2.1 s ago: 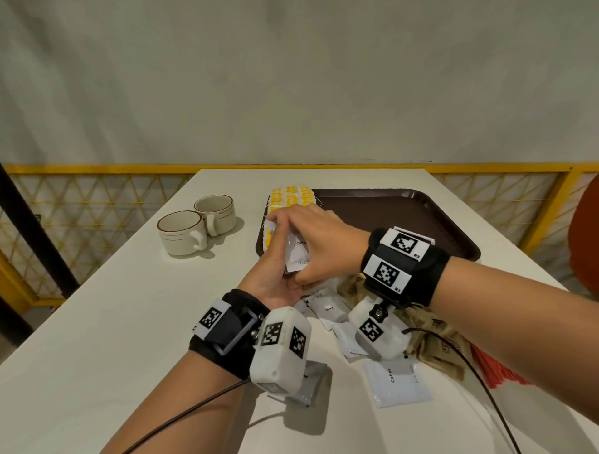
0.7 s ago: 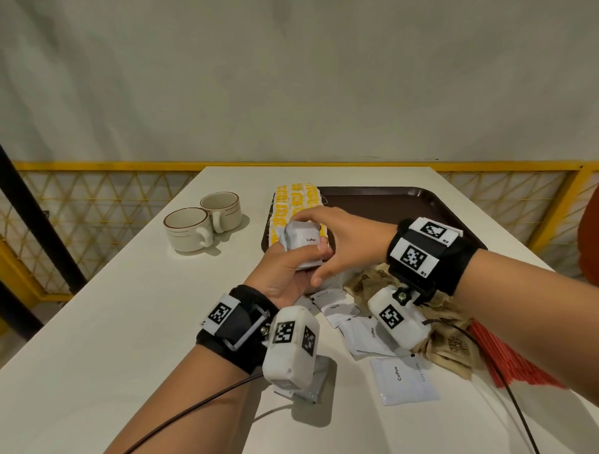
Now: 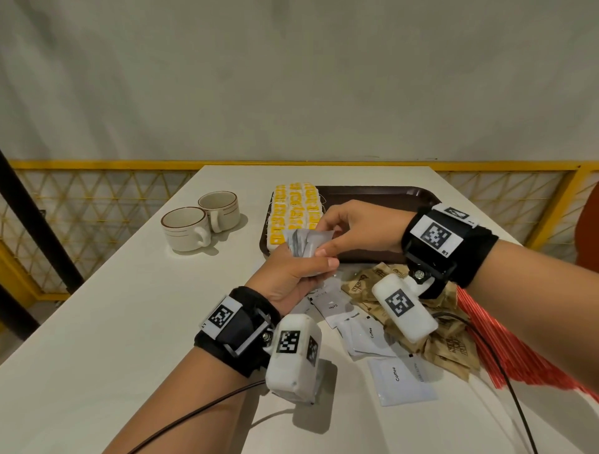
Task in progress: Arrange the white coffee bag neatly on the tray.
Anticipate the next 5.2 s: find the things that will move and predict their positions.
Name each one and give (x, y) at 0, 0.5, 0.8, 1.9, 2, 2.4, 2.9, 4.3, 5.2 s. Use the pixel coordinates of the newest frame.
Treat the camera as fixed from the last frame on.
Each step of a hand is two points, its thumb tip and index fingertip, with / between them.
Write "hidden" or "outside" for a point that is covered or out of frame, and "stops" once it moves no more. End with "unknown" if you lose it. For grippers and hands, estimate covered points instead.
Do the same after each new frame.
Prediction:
stack of white coffee sachets: (304, 243) (289, 207) (290, 184) (276, 173) (275, 174) (272, 173) stops
white coffee sachet: hidden (348, 170) (346, 173) (328, 190) (328, 192) (327, 191) (326, 194) hidden (322, 189)
left hand: (337, 263)/(339, 239) (312, 203)/(315, 189) (311, 179)/(314, 170) (292, 164)/(295, 159) (293, 165)/(296, 159) (290, 163)/(293, 157) stops
right hand: (316, 253)/(315, 245) (347, 170)/(349, 159) (347, 170)/(350, 162) (331, 190)/(334, 184) (332, 188)/(335, 181) (330, 191)/(335, 183) (330, 197)/(332, 187) (311, 184)/(314, 184) (313, 186)/(313, 186)

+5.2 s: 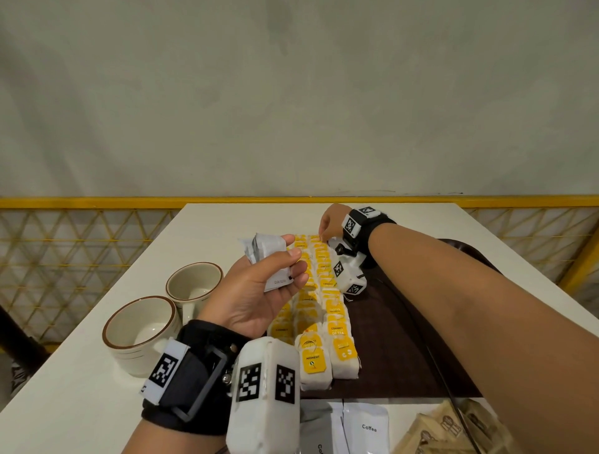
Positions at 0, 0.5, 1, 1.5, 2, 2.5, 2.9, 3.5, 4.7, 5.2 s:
stack of white coffee sachets: (271, 260) (270, 259) (272, 259) (272, 258) (273, 259) (276, 262) (276, 263) (290, 267) (278, 267) (282, 267)
left hand: (298, 249)/(300, 231) (297, 249)/(297, 231) (300, 249)/(299, 232) (300, 249)/(300, 231) (301, 250)/(301, 233) (303, 253)/(303, 235) (304, 254)/(303, 236) (260, 224)/(320, 256) (257, 224)/(297, 255) (282, 238)/(309, 252)
right hand: (323, 239)/(323, 241) (306, 239)/(313, 231) (306, 239)/(314, 231) (308, 241)/(315, 234) (335, 225)/(334, 227) (347, 254)/(359, 253) (345, 254)/(357, 254) (307, 247)/(298, 235) (352, 258)/(357, 251) (352, 232)/(357, 229)

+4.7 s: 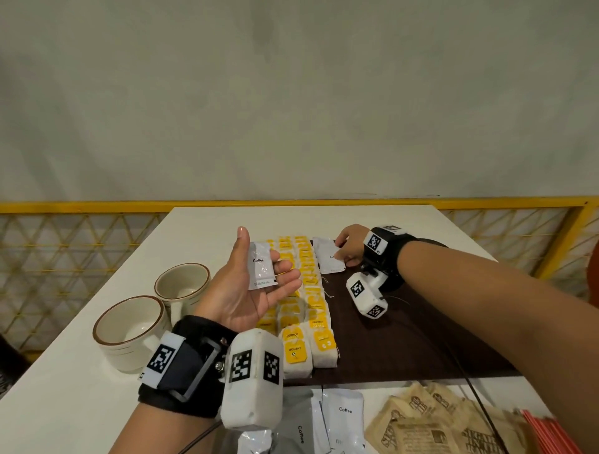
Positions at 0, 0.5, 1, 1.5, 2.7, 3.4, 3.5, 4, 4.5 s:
stack of white coffee sachets: (261, 265) (265, 265) (341, 253) (337, 271) (333, 269) (336, 267) (337, 267) (335, 267) (331, 270)
left hand: (242, 226)/(279, 254) (265, 238)/(290, 251) (319, 226)/(322, 222) (314, 231)/(308, 230) (319, 237)/(316, 235) (321, 248)/(315, 246) (323, 249)/(314, 246) (320, 248)/(310, 245) (308, 236)/(301, 234)
right hand: (333, 257)/(339, 251) (333, 233)/(337, 230) (342, 254)/(352, 259) (337, 275)/(349, 274) (329, 266)/(337, 251) (335, 272)/(341, 255) (335, 273)/(340, 255) (334, 271)/(337, 252) (335, 266)/(341, 250)

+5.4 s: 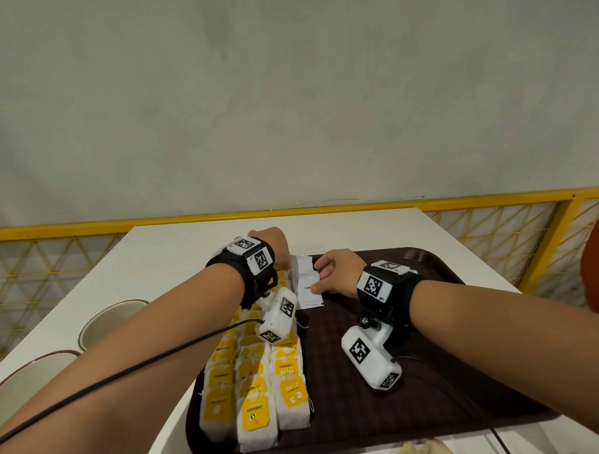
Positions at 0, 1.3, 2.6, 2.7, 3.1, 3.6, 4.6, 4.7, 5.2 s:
white coffee sachet: hidden hidden outside outside outside outside (316, 443) (321, 416) hidden
left hand: (292, 263)/(281, 261) (289, 253)/(280, 251) (247, 250)/(252, 249) (248, 250)/(253, 249) (241, 251)/(246, 251) (270, 276)/(276, 279) outside outside outside
right hand: (307, 289)/(314, 268) (320, 263)/(307, 259) (311, 297)/(318, 272) (310, 297)/(316, 270) (312, 294)/(313, 268) (317, 338)/(300, 312) outside outside/(289, 439) outside

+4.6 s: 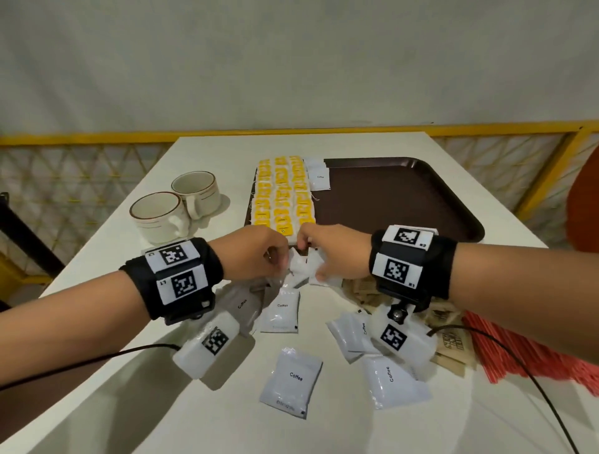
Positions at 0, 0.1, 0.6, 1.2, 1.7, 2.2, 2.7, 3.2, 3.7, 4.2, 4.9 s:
small stack of white coffee sachets: (294, 269) (288, 264) (251, 247) (220, 231) (215, 224) (204, 243) (228, 231) (299, 258) (286, 258) (303, 272) (290, 265)
bunch of white coffee sachets: (278, 311) (278, 311) (259, 306) (238, 300) (233, 279) (246, 298) (270, 233) (333, 250) (335, 259) (353, 238) (341, 243)
white coffee sachet: (320, 268) (325, 250) hidden hidden hidden hidden hidden hidden hidden hidden hidden
left hand: (276, 269)/(285, 268) (273, 262)/(282, 250) (240, 239)/(251, 239) (217, 225)/(211, 225) (212, 223)/(207, 226) (202, 241)/(193, 248) (222, 227)/(219, 230) (309, 246)/(325, 245) (299, 247)/(315, 241) (320, 286)/(331, 279) (316, 254)/(320, 249)
right hand: (315, 276)/(300, 249) (314, 257)/(305, 229) (278, 316)/(254, 280) (234, 315)/(225, 280) (236, 288)/(229, 260) (235, 313)/(233, 287) (262, 248)/(267, 219) (318, 260)/(319, 249) (326, 269)/(327, 246) (333, 243)/(329, 222) (322, 248)/(322, 216)

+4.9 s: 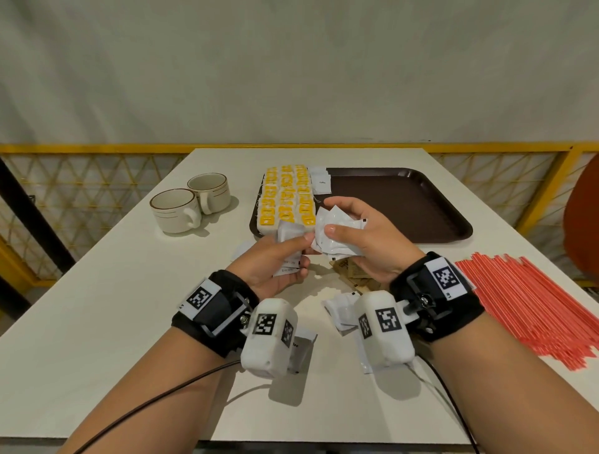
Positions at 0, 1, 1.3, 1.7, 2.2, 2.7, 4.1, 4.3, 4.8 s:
small stack of white coffee sachets: (291, 246) (274, 237) (285, 244) (296, 256) (302, 255) (295, 247) (280, 237) (289, 238) (287, 237)
bunch of white coffee sachets: (338, 232) (316, 223) (326, 228) (317, 226) (345, 243) (333, 244) (334, 206) (313, 231) (319, 217)
left hand: (314, 235)/(318, 234) (300, 232)/(298, 227) (280, 202)/(315, 227) (287, 206)/(325, 237) (322, 231)/(335, 241) (323, 240)/(321, 233) (290, 208)/(298, 220) (303, 215)/(314, 221) (298, 225)/(300, 211)
right hand: (320, 229)/(320, 203) (325, 212)/(325, 221) (326, 228)/(331, 222) (320, 225)/(323, 215) (312, 244)/(311, 242) (325, 222)/(315, 198) (339, 206)/(333, 208) (311, 234)/(308, 237) (324, 221)/(315, 211)

